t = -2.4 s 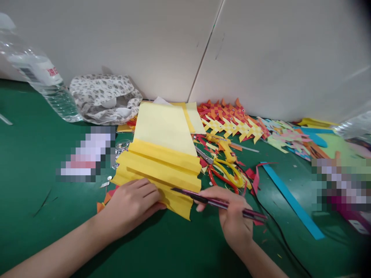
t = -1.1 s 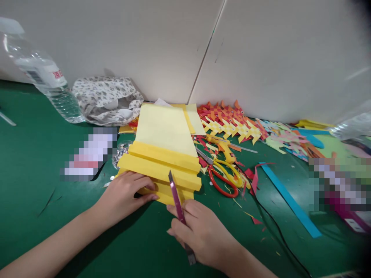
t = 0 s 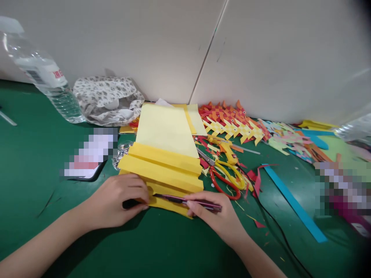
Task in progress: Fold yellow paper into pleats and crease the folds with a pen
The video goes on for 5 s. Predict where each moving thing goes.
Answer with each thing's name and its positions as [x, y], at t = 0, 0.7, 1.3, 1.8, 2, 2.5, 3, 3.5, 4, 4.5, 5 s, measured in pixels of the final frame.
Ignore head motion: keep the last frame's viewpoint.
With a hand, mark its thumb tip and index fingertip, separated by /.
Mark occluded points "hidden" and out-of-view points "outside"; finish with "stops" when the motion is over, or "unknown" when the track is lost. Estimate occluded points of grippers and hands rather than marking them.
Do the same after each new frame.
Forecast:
purple pen-style craft knife: [188, 202] [186, 208] [193, 211] [197, 213] [200, 214] [208, 217] [226, 222] [202, 202] [179, 202] [190, 206] [189, 203]
left hand: [146, 201]/[150, 206] [151, 197]/[148, 199] [151, 197]/[148, 199] [151, 196]/[148, 199] [151, 196]/[148, 199] [151, 197]/[148, 199] [151, 197]/[148, 200] [140, 202]/[146, 205] [144, 197]/[146, 198] stops
right hand: [188, 202]/[184, 201] [190, 209]/[181, 207] [199, 212]/[188, 210] [206, 215]/[194, 212] [207, 216]/[196, 213] [218, 216]/[206, 214] [236, 222]/[220, 219] [220, 204]/[209, 199] [185, 203]/[173, 200] [197, 208]/[184, 206] [198, 205]/[186, 201]

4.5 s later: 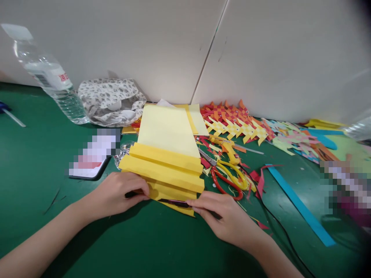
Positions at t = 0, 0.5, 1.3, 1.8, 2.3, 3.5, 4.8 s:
purple pen-style craft knife: [190, 205] [189, 202] [187, 207] [190, 210] [201, 213] [213, 220] [218, 209]
left hand: [145, 194]/[146, 197] [147, 196]/[146, 196] [149, 193]/[146, 195] [148, 194]/[146, 195] [148, 194]/[145, 196] [148, 194]/[146, 196] [167, 211]/[178, 201]
right hand: [197, 208]/[184, 205] [198, 205]/[186, 201] [194, 210]/[182, 208] [197, 213]/[184, 209] [211, 214]/[197, 211] [228, 223]/[211, 219] [225, 213]/[216, 209]

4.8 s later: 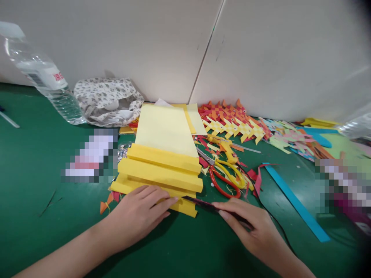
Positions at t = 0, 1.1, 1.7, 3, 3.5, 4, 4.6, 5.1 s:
pleated yellow paper sheet: [161, 176] [159, 178] [153, 174] [162, 180] [157, 173] [173, 164] [173, 163] [174, 159]
purple pen-style craft knife: [216, 208] [211, 208] [167, 181] [243, 143] [215, 156] [256, 139] [173, 179] [195, 174]
long yellow paper strip: hidden [161, 220] [132, 238] [231, 175] [241, 182] stops
left hand: [165, 211]/[177, 201] [151, 218]/[159, 220] [106, 196]/[131, 193] [146, 199]/[150, 197] [151, 199]/[157, 200] [137, 179]/[124, 183] [135, 185]/[132, 185] [130, 176]/[133, 179]
right hand: [223, 212]/[214, 208] [219, 213]/[210, 209] [166, 187]/[163, 203] [234, 159]/[245, 162] [193, 171]/[212, 175] [245, 146]/[237, 162] [174, 185]/[176, 187] [181, 179]/[186, 183]

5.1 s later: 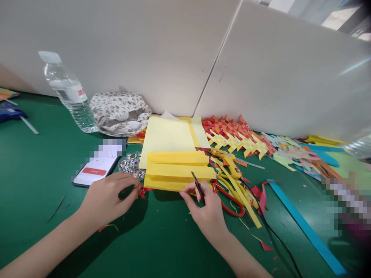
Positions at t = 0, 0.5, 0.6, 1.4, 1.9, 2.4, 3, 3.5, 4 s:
left hand: [137, 187]/[139, 189] [139, 187]/[139, 189] [139, 184]/[134, 188] [127, 177]/[133, 172] [136, 183]/[139, 186] [137, 176]/[137, 185] [134, 185]/[138, 177] [134, 190]/[140, 191] [135, 195]/[143, 193]
right hand: [185, 192]/[190, 197] [185, 191]/[198, 199] [185, 191]/[198, 199] [184, 192]/[195, 199] stops

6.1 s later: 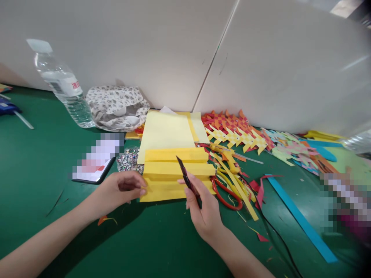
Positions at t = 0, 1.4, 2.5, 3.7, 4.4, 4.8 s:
purple pen-style craft knife: [189, 182] [195, 185] [181, 191] [180, 192] [181, 192] [185, 190]
left hand: [146, 189]/[141, 189] [147, 201]/[138, 199] [146, 201]/[140, 196] stops
right hand: [189, 193]/[184, 176] [177, 182]/[185, 191] [164, 193]/[170, 196] [163, 195]/[169, 199] [166, 193]/[172, 198] [168, 192]/[175, 197]

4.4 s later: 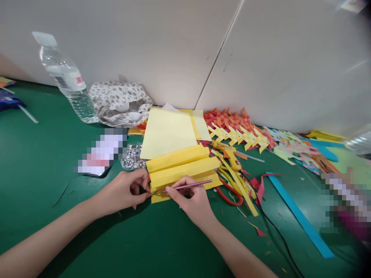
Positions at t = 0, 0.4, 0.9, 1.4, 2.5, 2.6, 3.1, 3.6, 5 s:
purple pen-style craft knife: [184, 187] [188, 185] [190, 184] [197, 183] [208, 178] [207, 179] [210, 178] [189, 185] [194, 185]
right hand: [169, 188]/[175, 192] [171, 186]/[178, 191] [173, 186]/[179, 191] [179, 184]/[186, 188] [191, 179]/[197, 182] [190, 180]/[196, 183] [193, 178]/[200, 182] [172, 186]/[180, 190] [174, 185]/[180, 191]

